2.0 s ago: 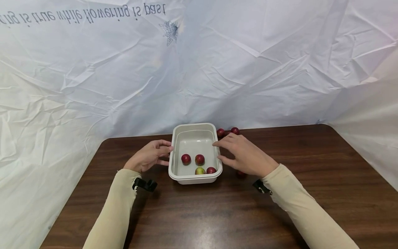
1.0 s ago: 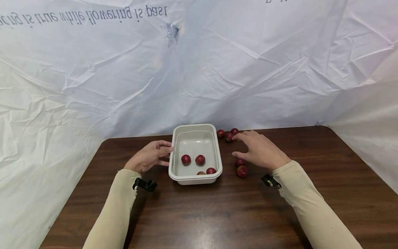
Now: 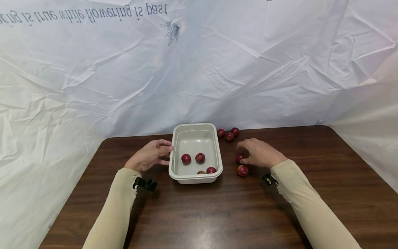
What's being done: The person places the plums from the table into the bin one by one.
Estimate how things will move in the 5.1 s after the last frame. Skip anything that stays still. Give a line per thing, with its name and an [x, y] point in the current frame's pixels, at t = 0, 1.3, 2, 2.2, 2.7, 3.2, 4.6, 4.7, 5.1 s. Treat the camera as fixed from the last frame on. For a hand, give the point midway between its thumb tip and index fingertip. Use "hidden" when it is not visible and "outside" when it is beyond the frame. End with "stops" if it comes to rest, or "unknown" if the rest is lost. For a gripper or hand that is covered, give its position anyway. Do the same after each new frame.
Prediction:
red plum: [240, 158] [237, 152] [235, 145] [233, 145] [229, 145] [223, 148] [190, 167] stops
right hand: [241, 157] [238, 153] [234, 147] [233, 146] [228, 147] [222, 151] [215, 158] [216, 157] [224, 154]

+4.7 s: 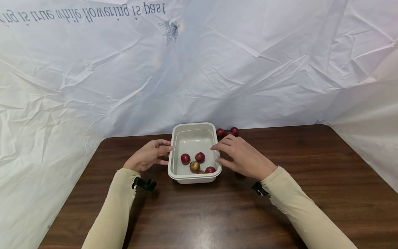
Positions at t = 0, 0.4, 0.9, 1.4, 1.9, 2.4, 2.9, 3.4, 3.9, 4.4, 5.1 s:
red and yellow plum: [242, 171] [242, 171] [242, 171] [242, 171] [240, 169] [240, 168] [241, 166] [240, 160] [235, 155] [232, 151] [224, 150]
right hand: [215, 157] [223, 154] [232, 157] [237, 161] [238, 171] [239, 174] [241, 172] [238, 165] [233, 160] [228, 154] [220, 152]

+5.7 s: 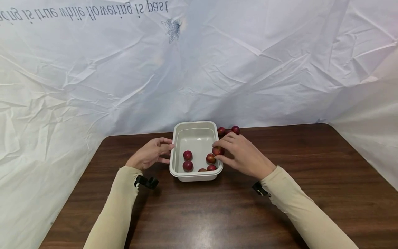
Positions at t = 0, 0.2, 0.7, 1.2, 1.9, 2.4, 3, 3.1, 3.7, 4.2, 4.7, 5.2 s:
red and yellow plum: [218, 151] [216, 152] [211, 154] [187, 140] stops
right hand: [216, 154] [214, 155] [209, 157] [211, 156] [221, 138] [225, 122] [227, 114] [228, 114] [230, 118] [234, 124] [236, 130] [237, 133]

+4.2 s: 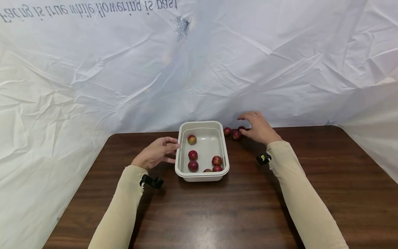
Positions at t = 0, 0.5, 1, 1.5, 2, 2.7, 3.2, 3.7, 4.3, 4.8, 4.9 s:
red plum: [242, 129] [242, 129] [245, 132] [247, 130] [246, 128] [243, 126] [240, 126] [236, 127] [229, 132] [222, 139] [220, 140]
right hand: [241, 124] [242, 130] [244, 134] [246, 132] [245, 130] [241, 128] [238, 128] [233, 130] [226, 136] [219, 143] [218, 145]

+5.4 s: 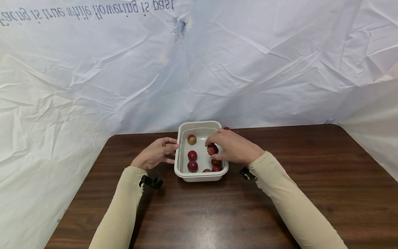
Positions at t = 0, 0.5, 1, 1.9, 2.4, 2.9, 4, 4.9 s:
red plum: [213, 149] [210, 158] [206, 163] stops
right hand: [212, 155] [209, 160] [214, 145] [229, 125] [232, 128] [234, 133] [236, 138] [236, 134]

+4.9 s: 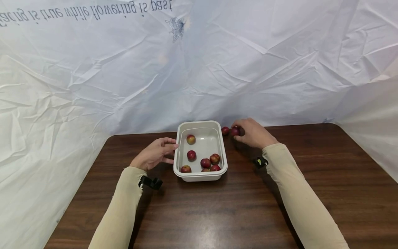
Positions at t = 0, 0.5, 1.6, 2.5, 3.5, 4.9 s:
red plum: [235, 131] [233, 131] [222, 135] [209, 146] [199, 161] [195, 168]
right hand: [235, 133] [232, 133] [221, 138] [209, 148] [199, 160] [219, 127]

